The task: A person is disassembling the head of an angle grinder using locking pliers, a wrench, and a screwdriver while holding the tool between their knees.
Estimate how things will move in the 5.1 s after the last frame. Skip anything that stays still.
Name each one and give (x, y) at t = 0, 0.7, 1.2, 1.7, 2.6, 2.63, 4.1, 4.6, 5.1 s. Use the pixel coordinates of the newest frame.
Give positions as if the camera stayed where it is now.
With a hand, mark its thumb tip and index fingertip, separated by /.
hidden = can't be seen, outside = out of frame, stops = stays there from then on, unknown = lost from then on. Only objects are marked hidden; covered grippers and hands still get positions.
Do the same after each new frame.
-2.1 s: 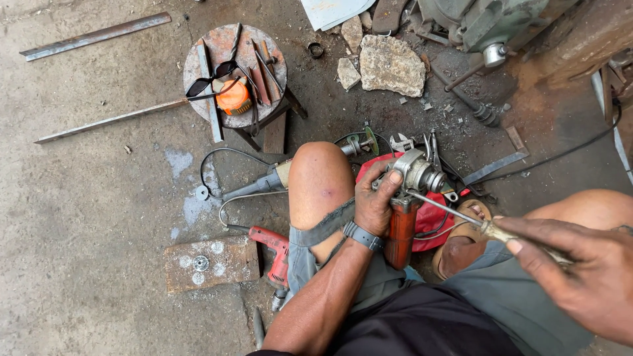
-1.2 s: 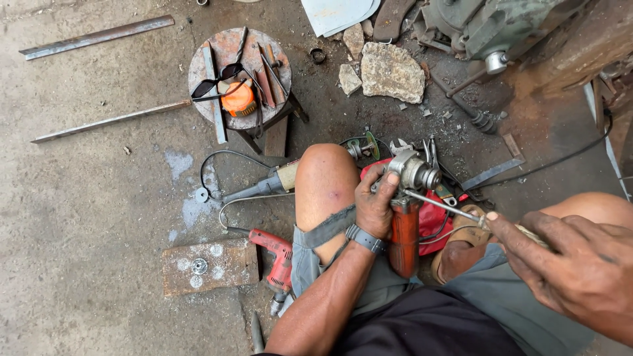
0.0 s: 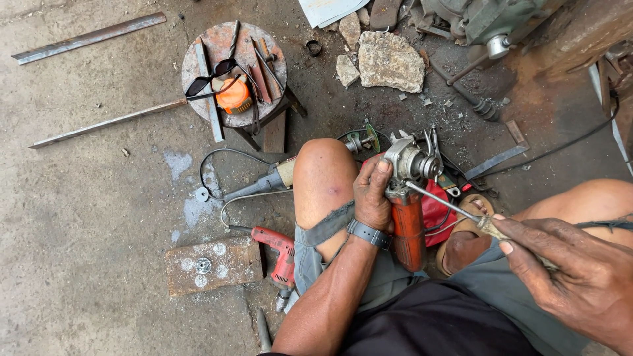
red angle grinder with metal head: (407, 198) (407, 196) (408, 196) (407, 197) (406, 197) (406, 198) (408, 203) (417, 206) (447, 215)
screwdriver with pale handle: (484, 222) (484, 222) (487, 219) (486, 223) (484, 224) (484, 224) (487, 223) (506, 231) (527, 250)
left hand: (385, 163)/(392, 155) (390, 164)/(395, 155) (389, 165)/(395, 155) (388, 165)/(395, 155) (386, 165)/(393, 155) (386, 165)/(393, 155) (395, 173)/(397, 176) (413, 176)/(411, 163) (446, 174)/(448, 177)
right hand: (508, 240)/(497, 219) (512, 235)/(497, 216) (514, 229)/(499, 209) (513, 235)/(498, 214) (511, 236)/(497, 215) (511, 236)/(497, 215) (510, 237)/(490, 211) (528, 241)/(512, 218) (547, 269)/(532, 242)

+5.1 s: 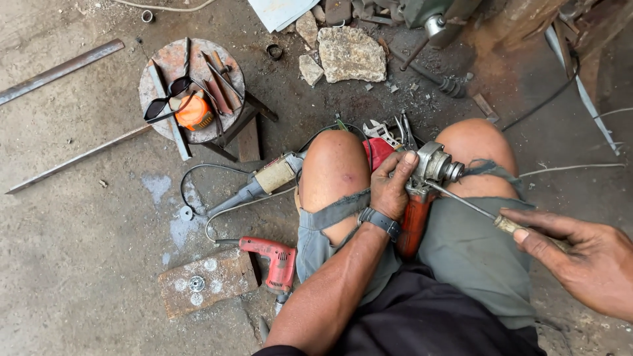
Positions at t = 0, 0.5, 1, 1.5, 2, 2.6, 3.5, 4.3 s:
red angle grinder with metal head: (420, 197) (429, 195) (429, 193) (430, 193) stops
screwdriver with pale handle: (498, 221) (506, 226) (508, 225) (506, 225) (510, 222) (517, 216) (518, 195) (516, 207)
left hand: (413, 157)/(417, 159) (423, 153)/(427, 158) (422, 153)/(426, 157) (424, 152)/(427, 154) (429, 155)/(431, 152) (433, 158)/(429, 154) (429, 155)/(425, 155) (429, 153)/(428, 153)
right hand: (519, 237)/(503, 212) (527, 244)/(514, 220) (529, 240)/(516, 220) (529, 240)/(515, 219) (534, 234)/(518, 213) (536, 228)/(519, 209) (537, 217)/(517, 192) (531, 231)/(539, 205)

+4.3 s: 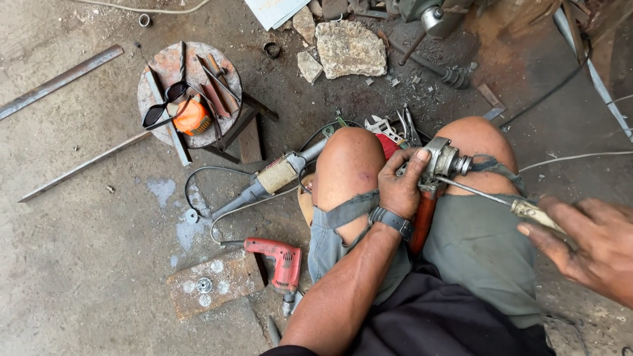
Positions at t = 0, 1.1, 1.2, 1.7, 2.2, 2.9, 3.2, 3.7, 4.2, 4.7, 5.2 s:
red angle grinder with metal head: (429, 189) (429, 189) (428, 188) (428, 188) (427, 189) (426, 188) (427, 188) (427, 187) (428, 187) (401, 187) (392, 188)
screwdriver with pale handle: (514, 206) (515, 202) (515, 201) (516, 201) (516, 201) (517, 198) (519, 199) (520, 198) (524, 195) (487, 188) (449, 186)
left hand: (424, 154)/(424, 154) (421, 151)/(424, 152) (421, 151)/(424, 152) (420, 152)/(423, 152) (420, 151)/(422, 152) (419, 151)/(422, 153) (421, 151)/(423, 153) (421, 150)/(423, 152) (422, 151)/(423, 152) (387, 152)/(391, 151) (374, 156)/(378, 154)
right hand: (530, 230)/(538, 203) (528, 218)/(533, 201) (527, 220)/(533, 197) (531, 216)/(533, 202) (518, 213)/(532, 200) (522, 212)/(531, 198) (530, 211)/(534, 197) (522, 213)/(533, 195) (517, 208)/(541, 193) (488, 191)/(501, 187) (446, 192)/(447, 175)

